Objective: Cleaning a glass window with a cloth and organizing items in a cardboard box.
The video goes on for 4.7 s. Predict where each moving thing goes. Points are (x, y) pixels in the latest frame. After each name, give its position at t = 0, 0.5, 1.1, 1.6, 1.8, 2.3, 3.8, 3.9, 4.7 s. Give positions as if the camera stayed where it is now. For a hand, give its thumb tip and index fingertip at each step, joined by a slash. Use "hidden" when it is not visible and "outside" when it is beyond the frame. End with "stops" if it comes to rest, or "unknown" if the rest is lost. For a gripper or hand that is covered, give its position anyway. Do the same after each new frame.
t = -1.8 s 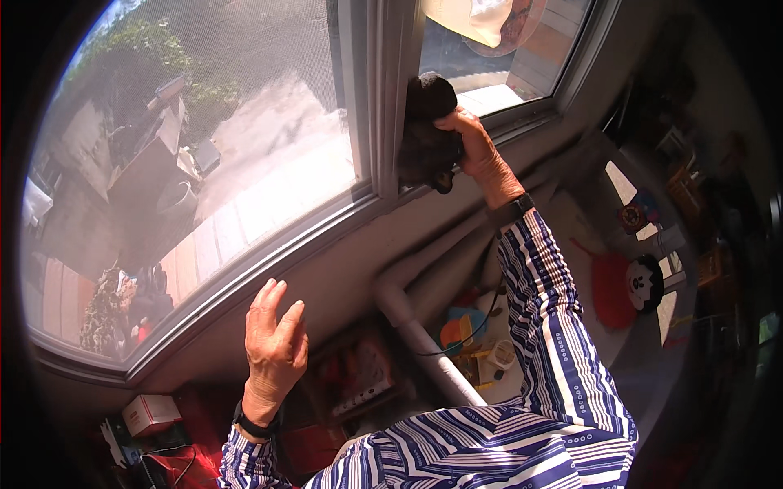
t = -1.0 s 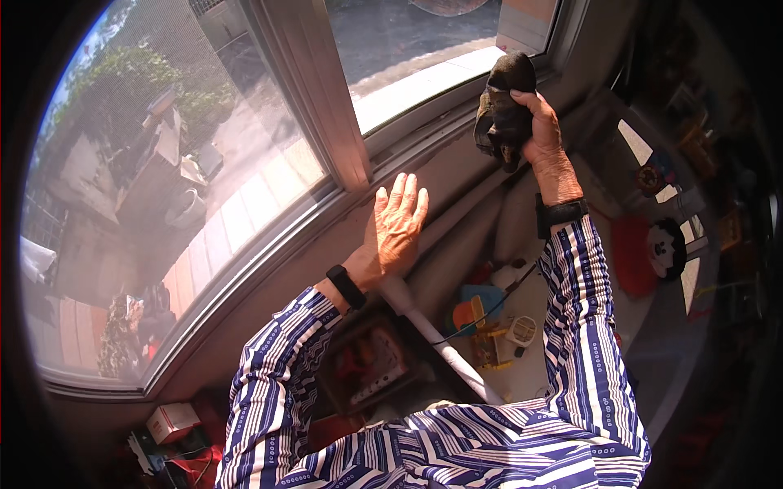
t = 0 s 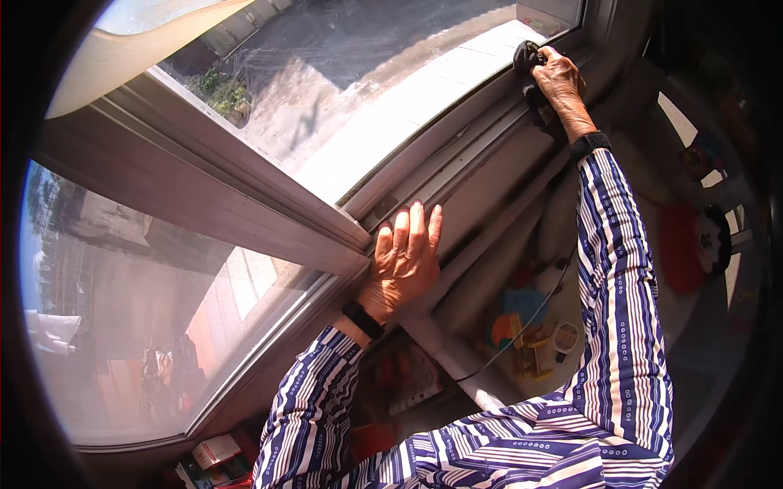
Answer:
dark cleaning cloth: (533, 76) (397, 194) (601, 88) (560, 74) (519, 95) (572, 112) (596, 45) (598, 46) (561, 55)
left hand: (429, 253)/(436, 210) (420, 256)/(417, 221) (433, 208)/(441, 184) (430, 210)/(437, 187) (426, 206)/(433, 182) (439, 211)/(438, 182) (441, 250)/(427, 213) stops
right hand: (538, 67)/(537, 53) (387, 187)/(384, 163) (617, 53)/(615, 60) (547, 76)/(559, 73) (507, 101)/(522, 93) (596, 77)/(588, 75) (592, 55)/(594, 53) (593, 55)/(596, 53) (565, 47)/(565, 46)

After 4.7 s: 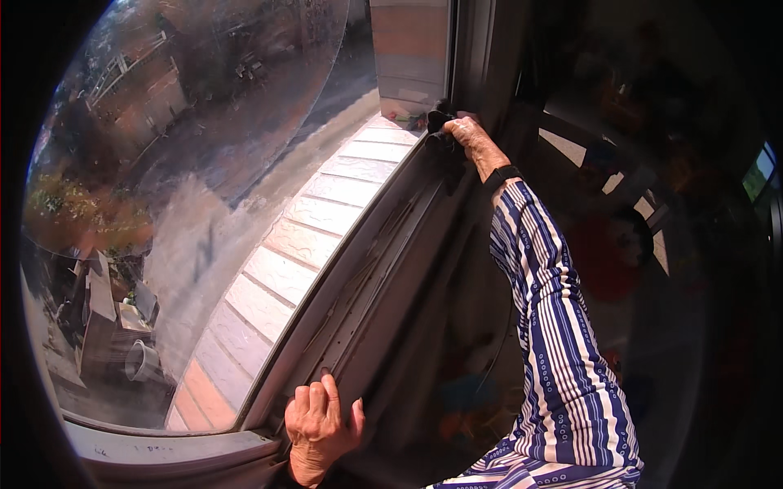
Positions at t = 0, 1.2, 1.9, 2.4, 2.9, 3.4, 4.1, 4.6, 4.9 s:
dark cleaning cloth: (443, 137) (475, 55) outside (465, 10) (489, 34) (436, 166) (169, 218) hidden hidden
left hand: (356, 405)/(331, 374) (375, 392)/(346, 367) (362, 386)/(338, 369) (361, 403)/(332, 380) (364, 404)/(335, 380) (373, 384)/(340, 347) (370, 332)/(360, 313) (369, 310)/(345, 283) (371, 311)/(349, 290)
right hand: (445, 127)/(446, 125) (457, 65)/(465, 58) (283, 1)/outside outside (481, 29)/(484, 20) (425, 152)/(435, 151) (207, 278)/(163, 203) unknown

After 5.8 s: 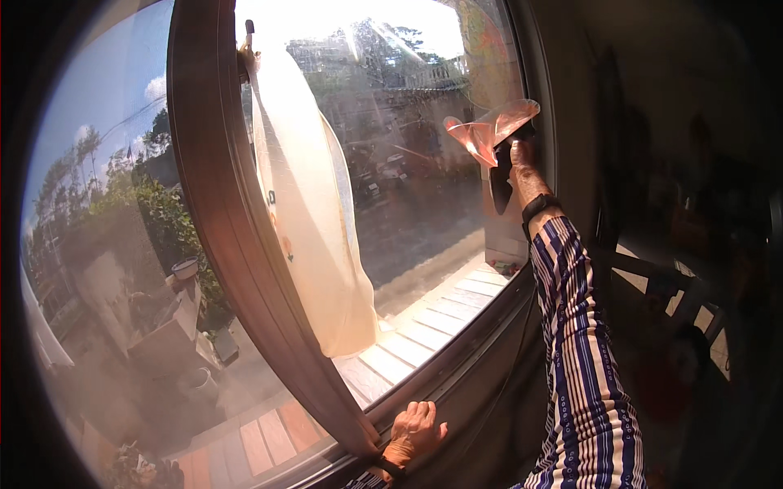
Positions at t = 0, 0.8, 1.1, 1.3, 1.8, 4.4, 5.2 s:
dark cleaning cloth: (505, 165) (416, 99) (303, 27) (448, 41) (399, 91) outside outside
round translucent red window decal: (492, 130) (394, 237) (402, 319) (438, 417) (416, 415) outside outside
left hand: (444, 424)/(432, 407) (436, 421)/(425, 406) (434, 422)/(424, 409) (436, 424)/(426, 409) (433, 423)/(421, 409) outside outside
right hand: (505, 129)/(502, 125) (416, 67)/(422, 45) (327, 32)/outside (447, 44)/(454, 25) (401, 107)/(400, 68) outside outside

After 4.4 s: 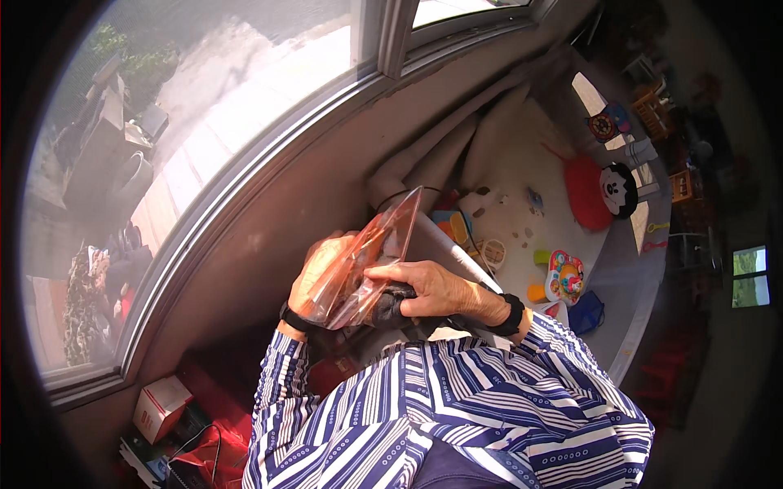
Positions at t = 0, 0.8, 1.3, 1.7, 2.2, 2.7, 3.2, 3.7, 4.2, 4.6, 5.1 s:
dark cleaning cloth: (391, 308) (417, 343) (471, 317) (446, 328) (417, 335) (441, 308) (498, 203) (512, 56) (446, 34) (496, 69) (509, 52)
round translucent red window decal: (365, 267) (371, 313) (294, 400) outside outside outside hidden hidden hidden hidden hidden
left hand: (354, 257)/(362, 242) (354, 323)/(357, 314) (294, 402)/(286, 394) outside outside (283, 456)/(259, 465) (335, 206)/(333, 149) (320, 156)/(334, 123) (322, 165)/(329, 129) (318, 162)/(321, 135) (321, 171)/(321, 144)
right hand: (406, 304)/(373, 270) (425, 339)/(382, 322) (486, 307)/(461, 290) (462, 319)/(433, 307) (427, 324)/(396, 314) (453, 299)/(427, 285) (516, 196)/(507, 170) (524, 44)/(528, 34) (441, 36)/(443, 28) (505, 53)/(502, 43) (505, 28)/(505, 27)

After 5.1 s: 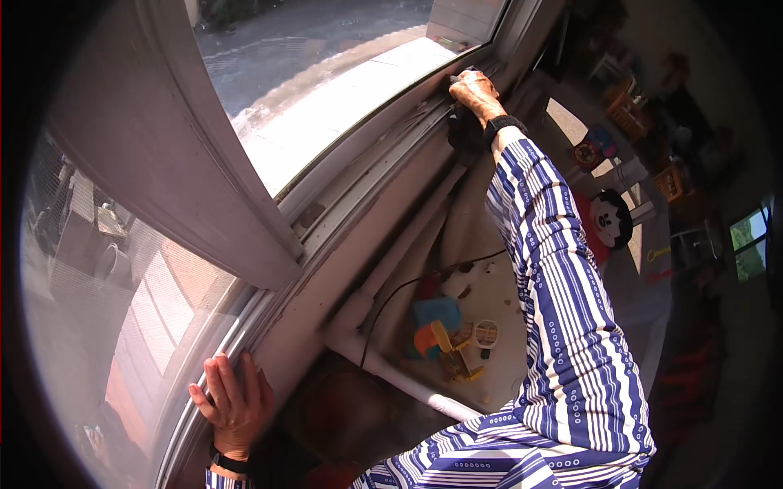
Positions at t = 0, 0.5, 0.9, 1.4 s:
dark cleaning cloth: (465, 116) (364, 169) (429, 189) (420, 163)
right hand: (454, 85)/(453, 81) (358, 185)/(362, 163) (437, 152)/(425, 133) (406, 141)/(403, 125)

